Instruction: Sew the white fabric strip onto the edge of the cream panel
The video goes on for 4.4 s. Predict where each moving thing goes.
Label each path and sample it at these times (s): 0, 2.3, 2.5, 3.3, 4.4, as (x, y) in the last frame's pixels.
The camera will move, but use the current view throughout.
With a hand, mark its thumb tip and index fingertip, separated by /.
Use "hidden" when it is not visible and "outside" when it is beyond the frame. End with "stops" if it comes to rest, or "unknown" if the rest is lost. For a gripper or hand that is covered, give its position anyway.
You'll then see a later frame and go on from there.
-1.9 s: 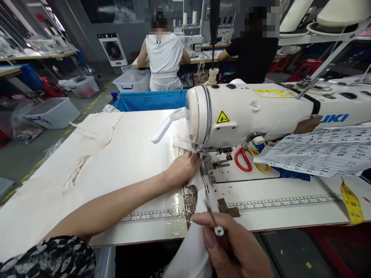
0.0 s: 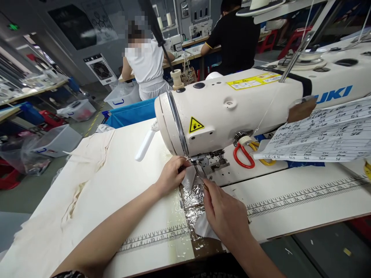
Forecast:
wooden-handled awl: (203, 184) hidden (238, 234) (218, 206) (191, 218)
sheer off-white fabric panel: (196, 197) (214, 232) (213, 230) (202, 213) (189, 215)
left hand: (188, 167)/(189, 169) (188, 177)/(198, 174) (188, 177)/(197, 174) (185, 177)/(195, 172) (192, 169)/(192, 172)

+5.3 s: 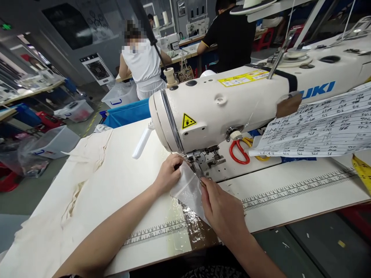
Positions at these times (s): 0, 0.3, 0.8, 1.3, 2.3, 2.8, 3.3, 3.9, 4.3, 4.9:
wooden-handled awl: (202, 183) (202, 182) (202, 183) (201, 180) (214, 224) (218, 225) (213, 213) (207, 207) (202, 199) (203, 202)
sheer off-white fabric panel: (190, 189) (190, 189) (190, 188) (191, 189) (196, 214) (200, 216) (200, 212) (199, 206) (195, 199) (188, 193)
left hand: (185, 165)/(188, 167) (187, 165)/(187, 168) (186, 164)/(186, 168) (185, 166)/(188, 165) (188, 176)/(195, 173) (189, 185)/(197, 173) (191, 186)/(197, 170) (195, 196)/(199, 178) (192, 188)/(196, 173) (185, 175)/(189, 170)
right hand: (206, 187)/(200, 180) (206, 186)/(200, 179) (209, 186)/(202, 180) (207, 186)/(202, 178) (218, 232)/(211, 220) (221, 236)/(213, 219) (217, 220)/(211, 209) (212, 212)/(206, 205) (207, 202)/(201, 197) (199, 204)/(197, 201)

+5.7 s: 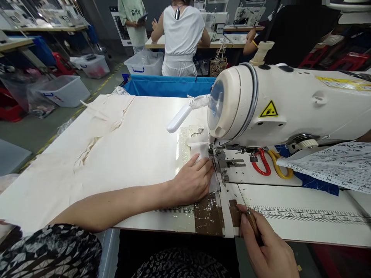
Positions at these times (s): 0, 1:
wooden-handled awl: (250, 219) (232, 215)
sheer off-white fabric panel: (204, 161) (199, 145)
right hand: (246, 217)/(238, 208) (223, 208)/(217, 199)

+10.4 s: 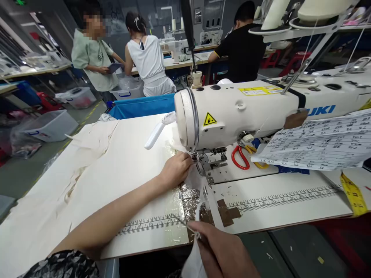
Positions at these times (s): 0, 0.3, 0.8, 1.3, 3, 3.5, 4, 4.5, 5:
wooden-handled awl: (194, 231) (215, 193) (206, 180) (205, 179) hidden hidden (230, 224) (221, 207) (215, 196)
sheer off-white fabric panel: (196, 202) (201, 195) (198, 190) (198, 189) (209, 213) (212, 209) (208, 220) (203, 212) (201, 205)
left hand: (193, 163)/(191, 166) (192, 163)/(191, 166) (194, 163)/(192, 165) (194, 162)/(192, 165) (191, 179)/(199, 172) (185, 175)/(198, 169) (192, 169)/(196, 169) (189, 169)/(196, 166) (186, 169)/(195, 165)
right hand: (204, 235)/(190, 219) (215, 197)/(211, 187) (212, 184)/(205, 177) (211, 183)/(205, 177) unknown

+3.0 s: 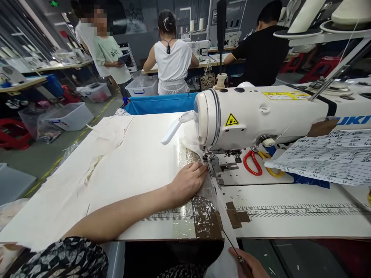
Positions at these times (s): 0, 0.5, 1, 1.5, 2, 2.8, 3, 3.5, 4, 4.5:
wooden-handled awl: hidden hidden (239, 226) (231, 208) (226, 197) (217, 192) (207, 191) (222, 188) (216, 181) (215, 180)
sheer off-white fabric panel: (218, 212) (221, 210) (216, 220) (212, 211) (210, 203) (203, 199) (197, 201) (204, 191) (203, 187) (202, 188)
left hand: (201, 177)/(209, 172) (195, 173)/(209, 169) (203, 168)/(207, 168) (200, 168)/(206, 166) (197, 168)/(205, 165) (201, 172)/(204, 167) (204, 169)/(202, 172) (203, 161)/(201, 166) (206, 161)/(201, 166) (203, 163)/(203, 164)

